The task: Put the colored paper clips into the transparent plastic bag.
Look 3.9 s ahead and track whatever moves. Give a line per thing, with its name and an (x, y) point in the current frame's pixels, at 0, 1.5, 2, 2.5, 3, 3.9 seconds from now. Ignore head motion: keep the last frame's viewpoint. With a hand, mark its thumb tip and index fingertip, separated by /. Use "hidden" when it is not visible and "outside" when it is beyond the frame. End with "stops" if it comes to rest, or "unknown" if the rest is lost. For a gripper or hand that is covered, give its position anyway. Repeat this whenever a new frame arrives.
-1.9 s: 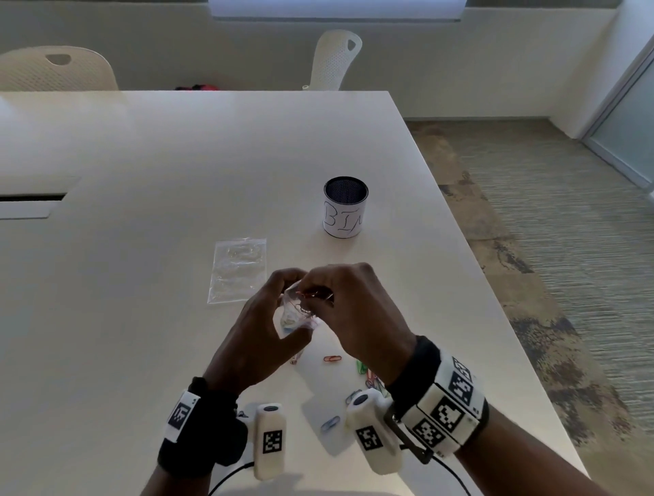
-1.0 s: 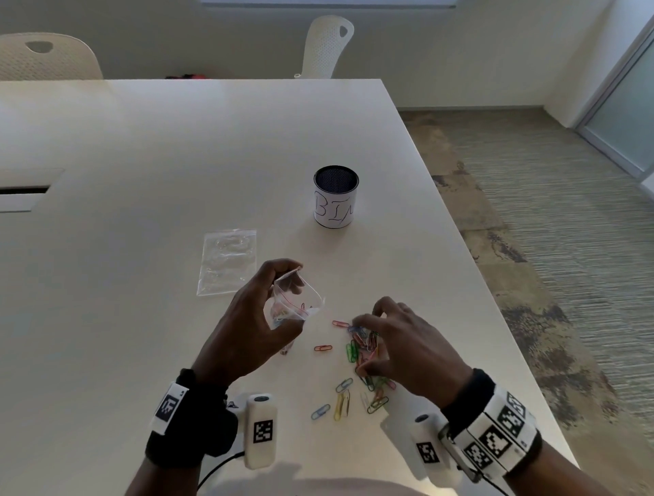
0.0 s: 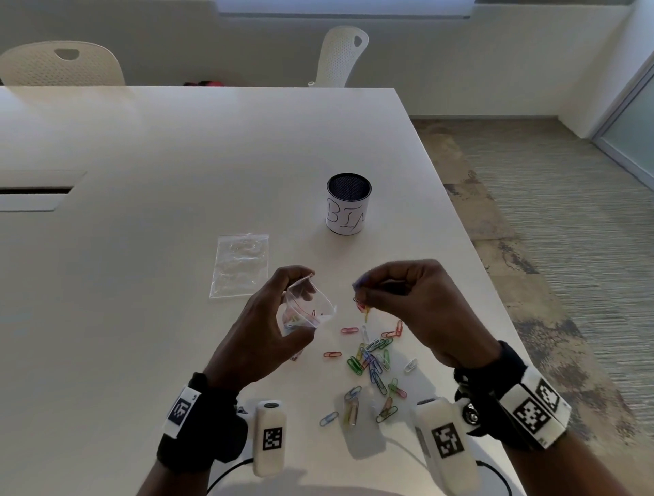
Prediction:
right hand: (363, 300)/(359, 287) (370, 388)/(365, 383) (373, 380)/(356, 362) (376, 350)/(372, 348) (316, 302)/(312, 296) (381, 317)/(377, 297)

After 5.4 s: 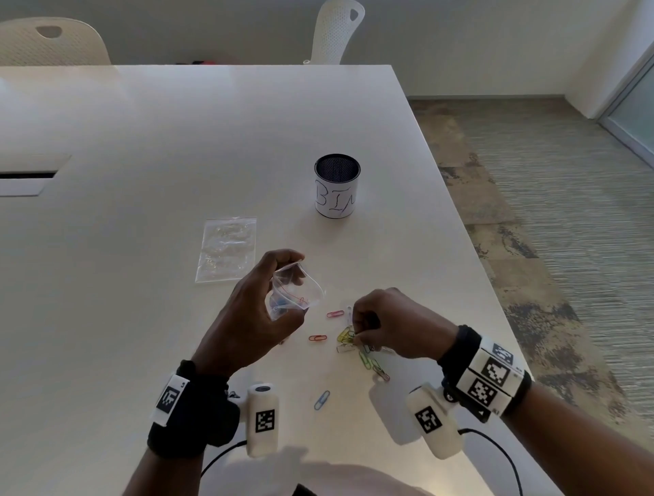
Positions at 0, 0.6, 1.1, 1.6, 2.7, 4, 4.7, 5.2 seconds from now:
bunch of colored paper clips: (358, 344) (349, 339) (349, 339) (349, 339) (352, 338) hidden (355, 341) (360, 319)
blue paper clip: (322, 400) (322, 400) (322, 400) (322, 400) (322, 400) hidden (342, 347) (341, 348)
right hand: (360, 340)/(365, 338) (311, 271)/(320, 267) (323, 264)/(317, 258) (380, 377)/(380, 341) (366, 327)/(359, 328) (314, 404)/(296, 362) (363, 349)/(343, 332) (369, 321)/(365, 321)

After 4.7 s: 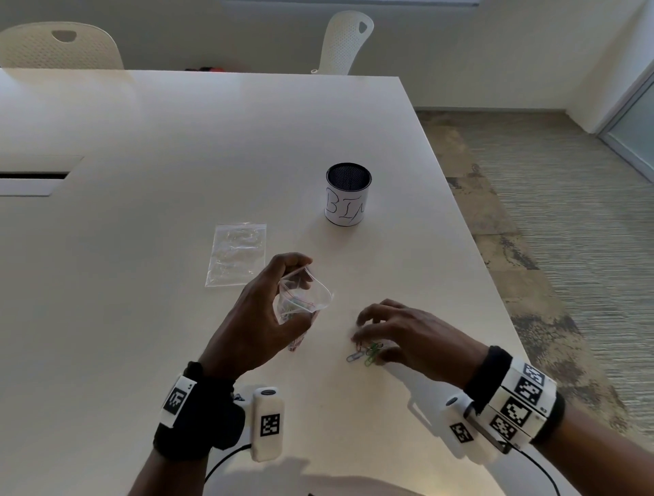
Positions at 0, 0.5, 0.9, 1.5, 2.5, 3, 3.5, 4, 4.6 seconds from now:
bunch of colored paper clips: (368, 350) (373, 328) (340, 281) (300, 307) (301, 309) (299, 309) (302, 309) (298, 309) (295, 307)
right hand: (373, 358)/(353, 340) (380, 330)/(376, 330) (351, 280)/(349, 277) (338, 276)/(332, 271) (371, 307)/(368, 306) (351, 297)/(345, 289) (385, 352)/(377, 355) (378, 345)/(374, 342) (351, 287)/(340, 284)

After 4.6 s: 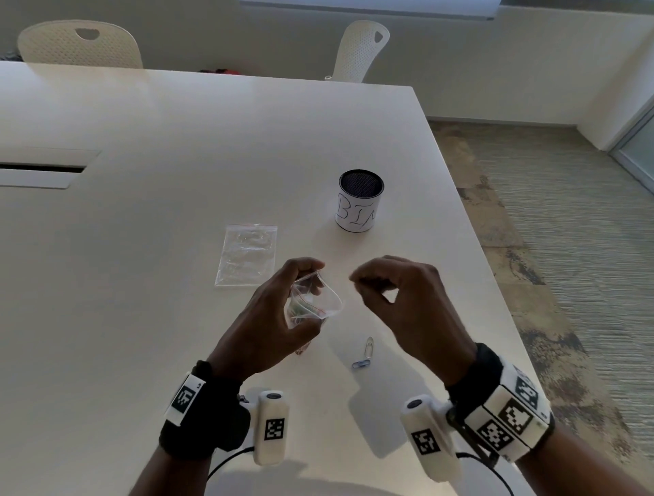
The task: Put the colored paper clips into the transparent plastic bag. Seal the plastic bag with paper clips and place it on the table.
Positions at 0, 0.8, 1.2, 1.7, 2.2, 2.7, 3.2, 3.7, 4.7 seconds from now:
transparent zip plastic bag: (312, 305) (315, 305) (313, 306) (313, 304) (313, 304) (312, 307) (310, 308) (330, 302) (347, 318)
bunch of colored paper clips: (306, 311) (308, 312) (309, 312) (307, 311) (307, 312) (309, 313) (307, 314) (332, 313) (348, 337)
blue paper clip: (361, 364) (361, 364) (361, 364) (360, 364) (371, 350) hidden hidden hidden hidden
white paper clip: (369, 348) (371, 351) (328, 287) hidden hidden hidden hidden hidden hidden
left hand: (315, 322)/(319, 268) (319, 321)/(325, 266) (322, 322)/(326, 266) (320, 320)/(321, 264) (316, 321)/(320, 266) (321, 324)/(324, 267) (325, 315)/(324, 261) (298, 295)/(310, 286) (346, 304)/(344, 285)
right hand: (362, 294)/(351, 290) (373, 347)/(370, 347) (340, 291)/(335, 286) (359, 360)/(356, 367) (370, 342)/(363, 345) (333, 291)/(332, 289) (327, 306)/(329, 305) (351, 291)/(350, 296) (377, 294)/(377, 292)

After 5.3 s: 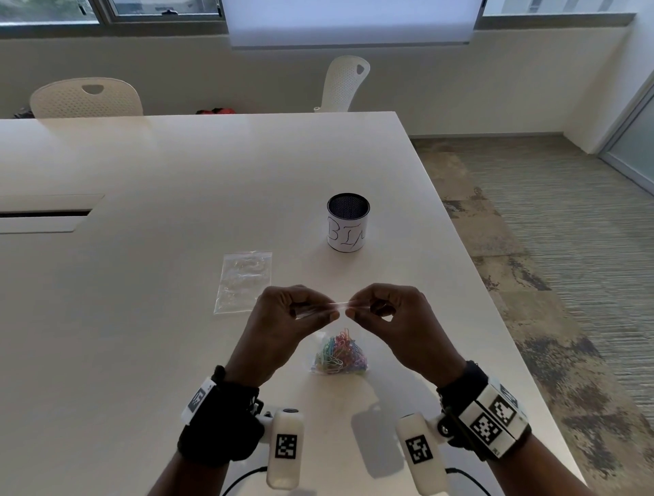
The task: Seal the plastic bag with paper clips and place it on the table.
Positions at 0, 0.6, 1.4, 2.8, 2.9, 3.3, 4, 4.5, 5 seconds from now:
transparent zip plastic bag: (339, 337) (339, 338) (340, 338) (340, 339) (340, 339) (340, 335) (340, 335) (336, 322) (328, 288)
bunch of colored paper clips: (339, 355) (339, 354) (340, 354) (340, 349) (340, 349) (341, 347) (341, 345) (337, 331) (321, 310)
left hand: (334, 316)/(334, 307) (337, 315)/(335, 308) (338, 313)/(338, 310) (325, 320)/(324, 321) (326, 319)/(327, 317) (321, 316)/(321, 315) (324, 314)/(325, 309) (338, 342)/(337, 330) (312, 308)/(319, 301)
right hand: (351, 312)/(351, 310) (352, 311)/(352, 311) (357, 309)/(361, 312) (341, 317)/(342, 313) (339, 315)/(341, 314) (339, 311)/(339, 309) (332, 309)/(331, 305) (339, 292)/(338, 293) (346, 269)/(349, 263)

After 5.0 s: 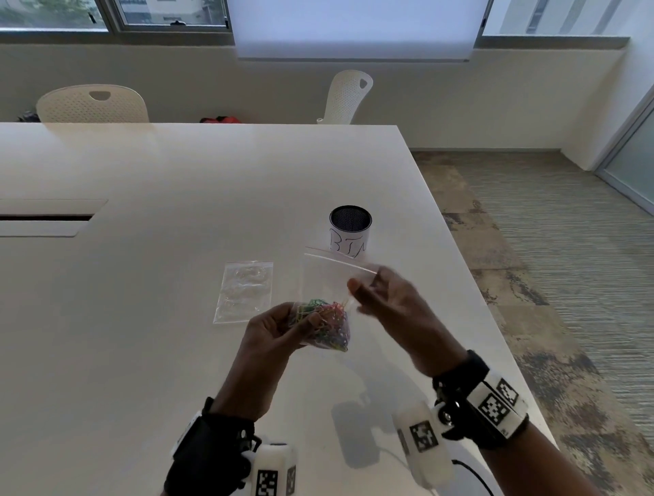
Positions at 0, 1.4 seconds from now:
transparent zip plastic bag: (330, 301) (307, 299)
bunch of colored paper clips: (323, 323) (304, 310)
left hand: (314, 321)/(321, 314) (254, 374)/(256, 369)
right hand: (349, 283)/(351, 276) (313, 300)/(335, 265)

